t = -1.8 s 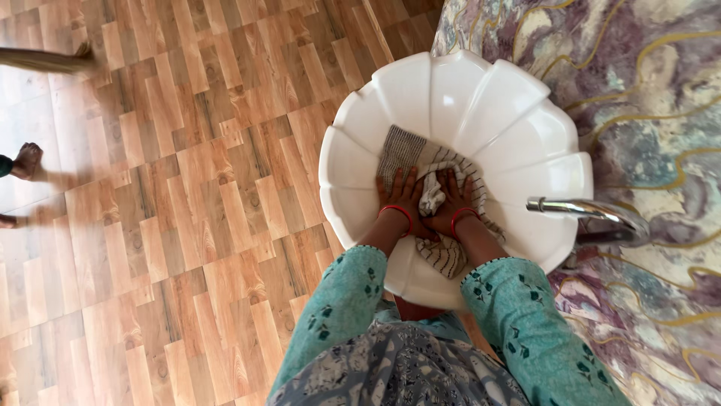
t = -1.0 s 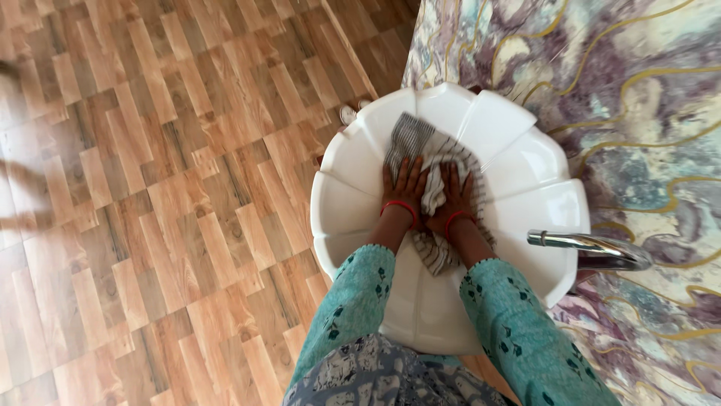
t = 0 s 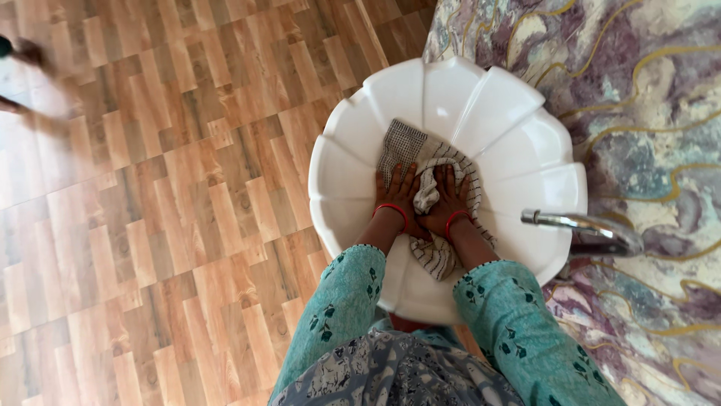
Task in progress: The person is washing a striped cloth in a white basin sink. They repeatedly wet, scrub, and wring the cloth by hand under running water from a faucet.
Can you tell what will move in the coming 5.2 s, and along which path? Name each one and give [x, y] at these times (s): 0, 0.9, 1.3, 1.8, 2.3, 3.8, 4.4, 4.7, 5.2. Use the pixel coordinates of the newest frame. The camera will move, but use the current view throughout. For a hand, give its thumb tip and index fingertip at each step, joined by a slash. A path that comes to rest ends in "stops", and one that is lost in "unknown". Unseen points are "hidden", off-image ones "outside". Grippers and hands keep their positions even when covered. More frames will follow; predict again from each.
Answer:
striped grey and white cloth: [429, 189] [432, 191] [417, 235] [427, 209] [439, 178] [415, 193] [409, 209] [389, 237] [415, 188]
left hand: [428, 243]/[419, 174] [428, 238]/[423, 175] [420, 284]/[406, 217] [424, 251]/[419, 188] [431, 220]/[432, 157] [406, 237]/[404, 172] [405, 251]/[396, 196] [389, 291]/[378, 221] [406, 238]/[404, 165]
right hand: [415, 217]/[430, 172] [414, 214]/[432, 174] [399, 261]/[415, 219] [410, 235]/[423, 193] [421, 206]/[437, 164] [400, 219]/[410, 177] [402, 238]/[414, 229] [374, 265]/[369, 229] [397, 216]/[402, 176]

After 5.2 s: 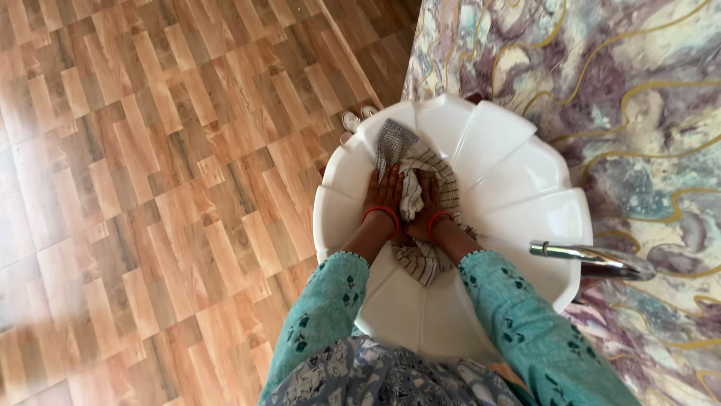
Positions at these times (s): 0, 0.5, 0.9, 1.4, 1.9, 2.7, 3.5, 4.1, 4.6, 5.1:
striped grey and white cloth: [413, 195] [415, 205] [405, 246] [413, 222] [418, 207] [400, 236] [404, 212] [407, 247] [415, 221] [408, 232]
left hand: [410, 245]/[402, 174] [413, 249]/[401, 191] [421, 296]/[394, 238] [426, 275]/[399, 209] [423, 251]/[405, 191] [406, 288]/[386, 223] [408, 251]/[389, 199] [423, 305]/[404, 239] [420, 273]/[401, 205] [412, 282]/[394, 222]
right hand: [398, 225]/[399, 184] [397, 234]/[405, 193] [401, 274]/[393, 245] [411, 255]/[401, 217] [408, 234]/[413, 192] [392, 270]/[383, 238] [391, 240]/[394, 203] [411, 285]/[397, 255] [409, 255]/[403, 218] [412, 269]/[400, 241]

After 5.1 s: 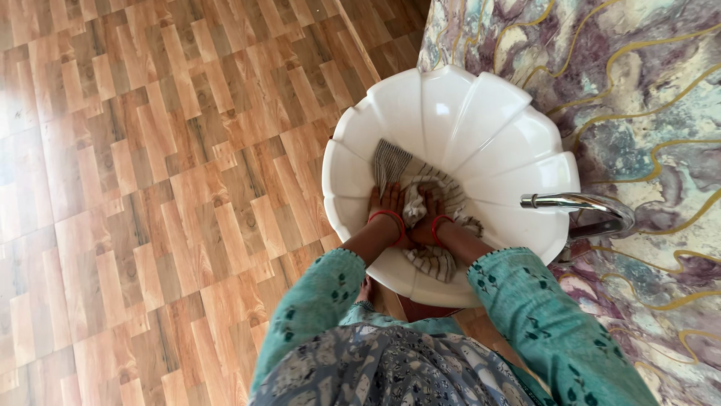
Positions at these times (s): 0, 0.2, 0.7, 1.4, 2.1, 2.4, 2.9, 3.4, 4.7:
striped grey and white cloth: [416, 203] [400, 217] [407, 200] [413, 192] [415, 202] [416, 189] [408, 226] [418, 213] [422, 214]
left hand: [417, 248]/[402, 191] [400, 261]/[386, 206] [410, 250]/[398, 190] [411, 227]/[399, 176] [418, 252]/[406, 188] [414, 229]/[406, 173] [413, 268]/[391, 215] [421, 264]/[405, 204] [428, 265]/[415, 206]
right hand: [417, 241]/[407, 216] [405, 258]/[397, 243] [402, 237]/[397, 207] [405, 221]/[406, 194] [418, 244]/[404, 215] [412, 225]/[406, 188] [401, 255]/[391, 230] [424, 260]/[413, 240] [432, 259]/[417, 236]

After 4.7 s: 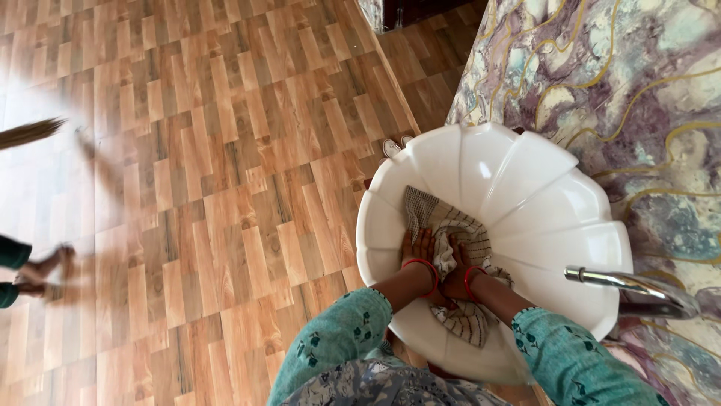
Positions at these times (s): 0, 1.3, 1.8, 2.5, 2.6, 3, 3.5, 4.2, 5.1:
striped grey and white cloth: [446, 253] [459, 277] [458, 255] [495, 287] [494, 278] [491, 246] [440, 282] [438, 233] [409, 243]
left hand: [451, 310]/[439, 243] [460, 342]/[457, 272] [461, 307]/[444, 237] [501, 351]/[487, 276] [499, 339]/[491, 266] [493, 298]/[481, 230] [449, 332]/[440, 288] [441, 285]/[428, 215] [407, 306]/[398, 227]
right hand: [455, 302]/[439, 274] [450, 326]/[442, 282] [443, 288]/[446, 254] [482, 324]/[486, 272] [484, 316]/[489, 261] [484, 283]/[492, 233] [436, 331]/[434, 289] [422, 265]/[429, 224] [398, 285]/[393, 251]

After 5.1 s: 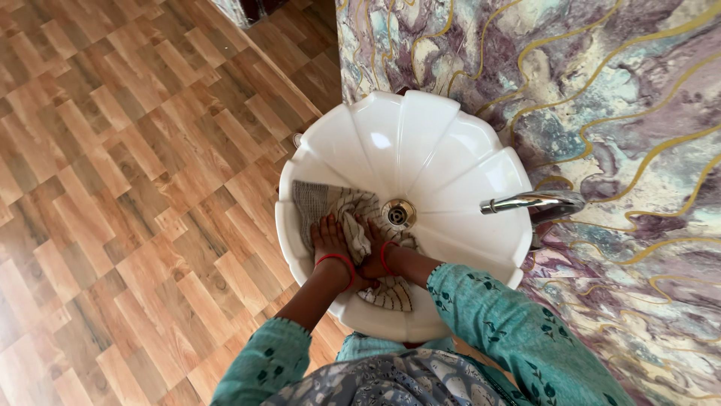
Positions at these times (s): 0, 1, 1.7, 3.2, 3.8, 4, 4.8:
striped grey and white cloth: [356, 233] [384, 238] [429, 238] [388, 283] [373, 229] [367, 248] [358, 215]
left hand: [373, 291]/[340, 223] [406, 278]/[366, 232] [453, 281]/[425, 239] [414, 345]/[378, 278] [397, 270]/[358, 220] [384, 297]/[349, 239] [371, 256]/[340, 203]
right hand: [360, 276]/[345, 246] [389, 271]/[383, 231] [434, 271]/[436, 243] [399, 331]/[381, 294] [372, 258]/[365, 217] [368, 283]/[357, 249] [353, 245]/[347, 206]

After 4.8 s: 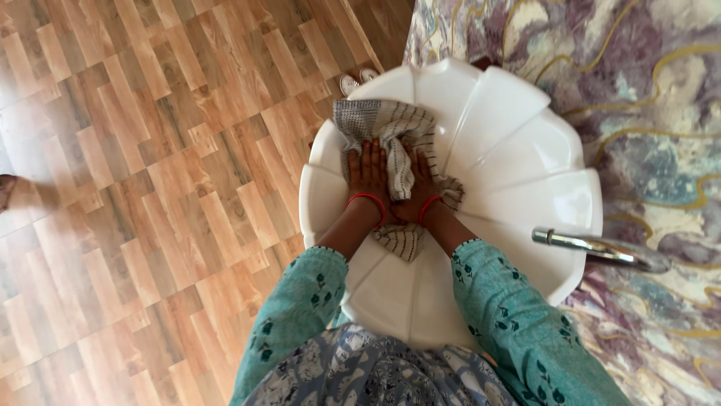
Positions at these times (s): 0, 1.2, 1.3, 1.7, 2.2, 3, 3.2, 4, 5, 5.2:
striped grey and white cloth: [398, 167] [423, 167] [432, 162] [457, 138] [444, 184] [473, 233] [478, 223] [450, 239] [454, 233] [454, 235]
left hand: [400, 214]/[381, 149] [438, 216]/[416, 162] [441, 197]/[430, 148] [446, 171]/[446, 121] [448, 226]/[442, 179] [490, 293]/[481, 259] [493, 287]/[492, 220] [450, 285]/[446, 234] [450, 294]/[441, 218] [449, 286]/[438, 218]
right hand: [383, 197]/[387, 153] [426, 202]/[424, 151] [434, 191]/[434, 138] [440, 161]/[486, 120] [434, 214]/[453, 165] [478, 267]/[482, 213] [475, 252]/[486, 206] [438, 268]/[457, 233] unknown

